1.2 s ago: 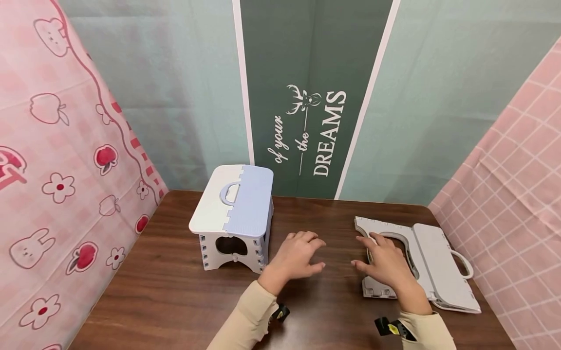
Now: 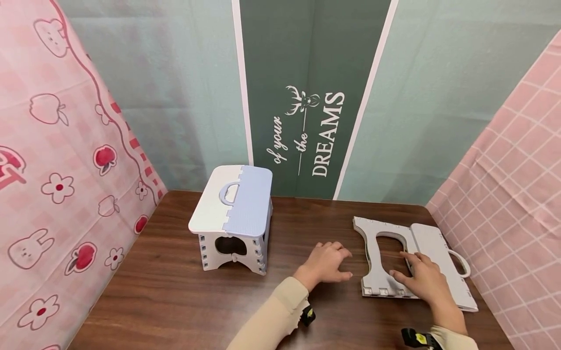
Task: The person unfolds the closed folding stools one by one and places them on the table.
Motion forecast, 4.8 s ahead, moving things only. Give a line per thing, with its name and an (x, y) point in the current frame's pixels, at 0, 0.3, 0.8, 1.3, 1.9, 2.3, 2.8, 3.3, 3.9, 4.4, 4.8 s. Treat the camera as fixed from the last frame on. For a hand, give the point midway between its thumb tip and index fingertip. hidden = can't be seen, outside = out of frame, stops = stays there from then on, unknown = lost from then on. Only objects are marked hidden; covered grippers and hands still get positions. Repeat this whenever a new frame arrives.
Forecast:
gray folding stool: (414, 262) (414, 262) (414, 262) (414, 262) (415, 262) (415, 262) (414, 262) (414, 258) (413, 250) (414, 246) (413, 241)
left hand: (359, 268) (364, 273) (374, 283) (379, 287) (380, 284) (379, 291) (378, 293) (376, 290) (374, 284) stops
right hand: (406, 265) (416, 268) (432, 275) (446, 285) (461, 303) (461, 308) (461, 305) (464, 301) (469, 288) (471, 283) (473, 277)

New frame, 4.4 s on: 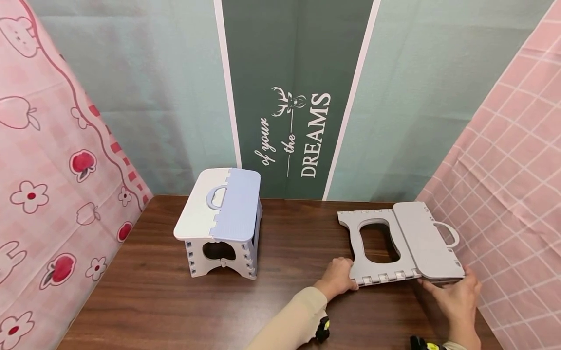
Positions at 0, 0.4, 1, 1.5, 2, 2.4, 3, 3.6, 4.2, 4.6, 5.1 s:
gray folding stool: (401, 244) (401, 240) (401, 239) (398, 235) (395, 231) (393, 229) (388, 226) (380, 223) (369, 221) (361, 218) (356, 217)
left hand: (363, 282) (361, 282) (359, 279) (358, 279) (357, 276) (357, 277) (355, 277) stops
right hand: (457, 279) (458, 273) (454, 271) (450, 265) (445, 261) (442, 257) (433, 252) (420, 244) (407, 239) (395, 236) (384, 232)

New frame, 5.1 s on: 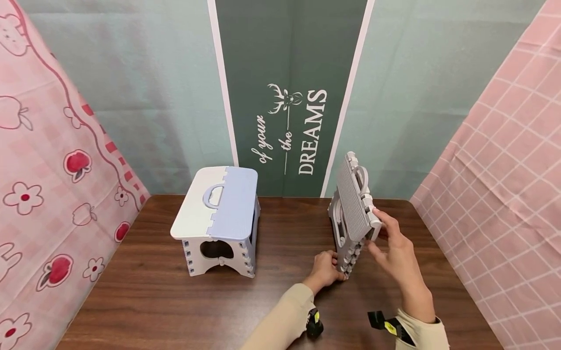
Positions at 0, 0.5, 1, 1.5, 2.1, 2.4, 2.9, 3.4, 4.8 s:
left hand: (350, 271) (349, 265) (355, 257) (356, 257) (355, 258) (355, 258) (355, 258) (354, 258) (350, 259)
right hand: (381, 229) (383, 229) (384, 229) (382, 230) (383, 241) (379, 249) (371, 251) (365, 254) (373, 259)

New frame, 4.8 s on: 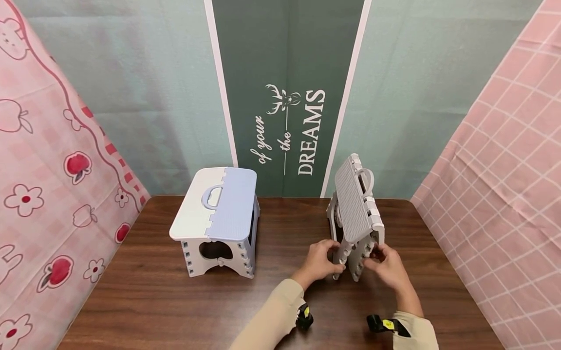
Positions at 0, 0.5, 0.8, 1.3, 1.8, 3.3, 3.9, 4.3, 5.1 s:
left hand: (350, 260) (344, 259) (341, 259) (336, 258) (332, 257) (324, 255) (323, 255) (323, 255) (321, 251)
right hand: (373, 259) (374, 258) (376, 258) (378, 257) (379, 255) (379, 255) (380, 255) (378, 255) (384, 250)

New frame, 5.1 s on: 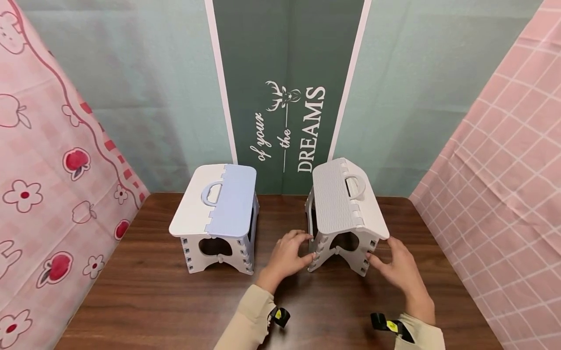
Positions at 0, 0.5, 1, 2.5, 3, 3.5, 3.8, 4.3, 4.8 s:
left hand: (320, 248) (324, 238) (327, 229) (349, 228) stops
right hand: (382, 247) (392, 241) (394, 235) (372, 221) (372, 224) (371, 225) stops

